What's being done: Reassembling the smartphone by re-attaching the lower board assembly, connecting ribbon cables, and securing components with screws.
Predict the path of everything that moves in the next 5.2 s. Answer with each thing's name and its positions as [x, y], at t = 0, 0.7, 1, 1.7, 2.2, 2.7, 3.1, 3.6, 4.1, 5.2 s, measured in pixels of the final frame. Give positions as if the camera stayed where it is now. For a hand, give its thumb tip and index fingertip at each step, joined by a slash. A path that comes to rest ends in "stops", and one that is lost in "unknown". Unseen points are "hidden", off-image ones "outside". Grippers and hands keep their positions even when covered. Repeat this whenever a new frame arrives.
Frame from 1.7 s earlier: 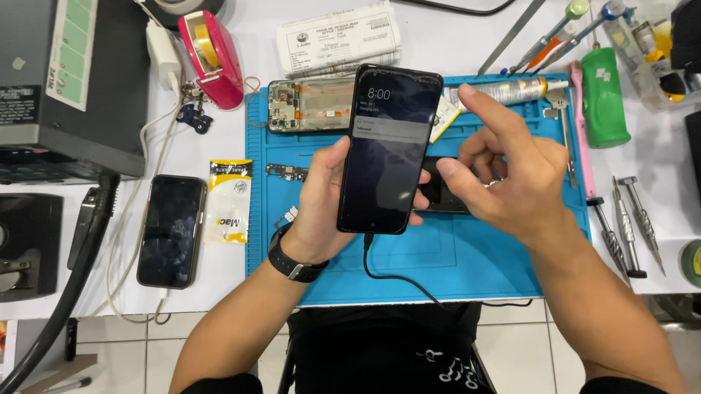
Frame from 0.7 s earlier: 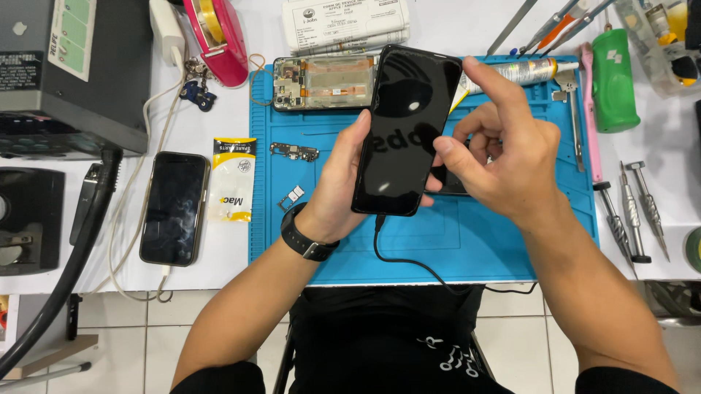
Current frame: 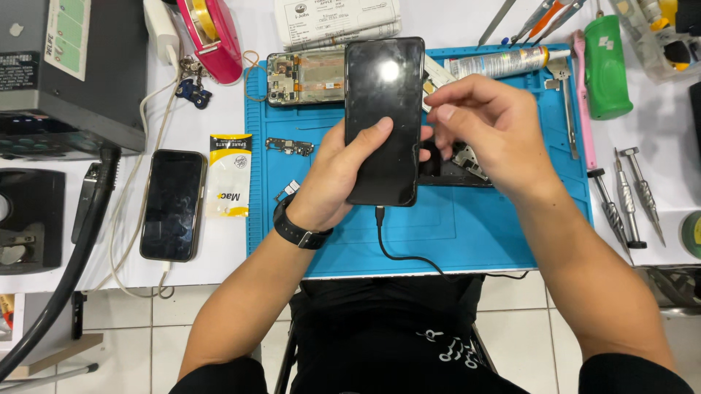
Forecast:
black smartphone with lock screen: [383, 120] [383, 134] [383, 129] [379, 128] [384, 139] [385, 146] [397, 152] [402, 153] [413, 159] [409, 163]
black charging cable: [407, 258] [409, 264] [411, 262] [413, 268] [409, 274] [405, 287] [408, 281] [409, 280] [411, 270] [407, 285]
left hand: [391, 125]/[419, 118] [391, 134]/[414, 137] [386, 129]/[413, 134] [339, 102]/[405, 101] [353, 104]/[404, 105] [369, 109]/[398, 102] [375, 110]/[426, 120] [372, 117]/[437, 128] [377, 128]/[445, 142] [384, 122]/[441, 140]
right hand: [439, 114]/[431, 110] [420, 138]/[420, 146] [427, 128]/[426, 125] [418, 154]/[468, 45] [404, 159]/[455, 43] [446, 126]/[476, 29] [466, 136]/[477, 42] [469, 113]/[461, 61] [471, 111]/[463, 93] [466, 104]/[440, 81]

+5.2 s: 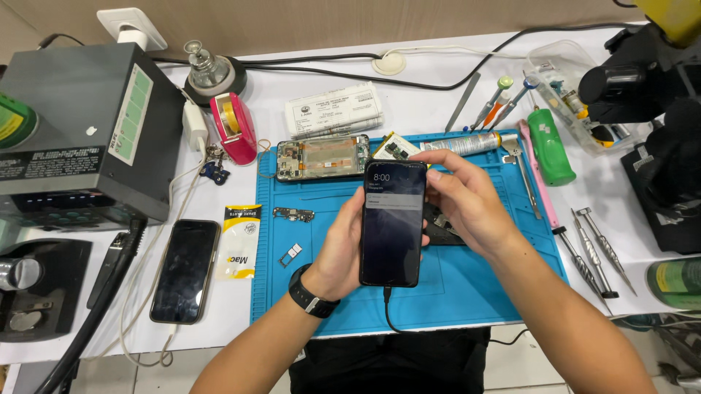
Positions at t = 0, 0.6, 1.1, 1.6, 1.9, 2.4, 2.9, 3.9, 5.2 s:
black smartphone with lock screen: [393, 223] [393, 222] [395, 222] [392, 220] [388, 217] [388, 217] [387, 218] [397, 224] [380, 209]
black charging cable: [399, 331] [402, 329] [402, 329] [399, 327] [396, 325] [398, 328] [401, 330] [395, 323] [401, 315]
left hand: [372, 192]/[417, 205] [369, 193]/[416, 204] [371, 194]/[418, 204] [367, 192]/[415, 203] [363, 191]/[410, 198] [366, 188]/[414, 196] [365, 187]/[413, 197] [374, 200]/[418, 205] [347, 190]/[405, 195]
right hand: [433, 178]/[413, 161] [430, 181]/[412, 167] [430, 181]/[413, 167] [430, 183]/[410, 169] [433, 179]/[414, 165] [433, 183]/[416, 166] [430, 184]/[412, 169] [420, 197]/[418, 158] [433, 178]/[425, 169]

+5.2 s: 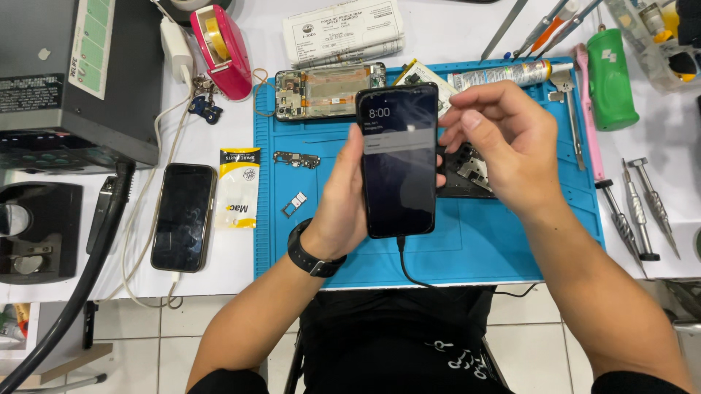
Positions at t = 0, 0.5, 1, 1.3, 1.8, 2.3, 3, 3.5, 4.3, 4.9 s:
black smartphone with lock screen: [399, 161] [390, 153] [407, 230] [400, 249] [399, 244] [393, 239] stops
black charging cable: [417, 282] [430, 283] [474, 269] hidden hidden hidden [460, 246] hidden hidden hidden
left hand: [359, 136]/[430, 144] [354, 154]/[418, 145] [360, 264]/[327, 189] [367, 288]/[343, 211] [370, 286]/[349, 218] [368, 280]/[348, 212] stops
right hand: [467, 122]/[457, 110] [396, 247]/[440, 158] [431, 291]/[445, 223] [433, 298]/[425, 240] [433, 289]/[426, 228] [427, 280]/[426, 228] [430, 281]/[427, 221] [426, 280]/[422, 224] [429, 279]/[430, 220] [427, 278]/[431, 222]

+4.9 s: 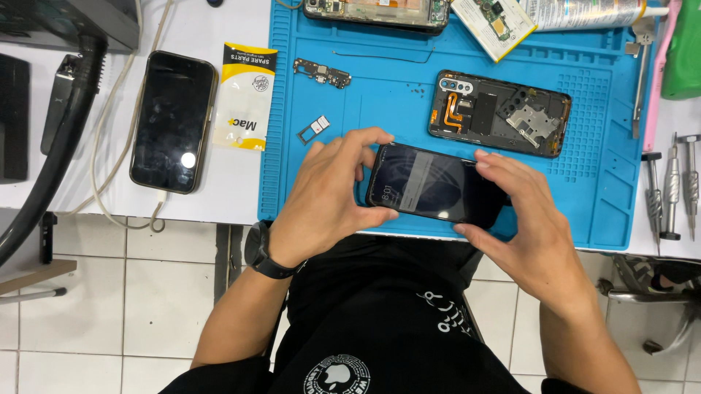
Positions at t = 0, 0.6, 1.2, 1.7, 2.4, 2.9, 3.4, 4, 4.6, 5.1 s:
black smartphone with lock screen: [436, 185] [436, 185] [444, 187] [453, 194] [456, 198] [456, 199] [455, 199] [448, 187] [435, 179] [397, 175]
black charging cable: hidden hidden hidden hidden hidden hidden hidden hidden [515, 217] [464, 252]
left hand: [396, 226]/[389, 148] [394, 226]/[386, 148] [396, 219]/[384, 144] [398, 221]/[389, 148] [402, 222]/[389, 148] [402, 222]/[390, 149] [402, 222]/[390, 149] [389, 221]/[388, 146] [395, 214]/[382, 125] [418, 182]/[427, 144]
right hand: [459, 233]/[482, 173] [459, 235]/[477, 174] [467, 235]/[495, 177] [479, 247]/[512, 190] [485, 250]/[512, 189] [485, 252]/[511, 190] [486, 252]/[510, 190] [472, 236]/[495, 174] [452, 228]/[492, 182] [447, 266]/[489, 201]

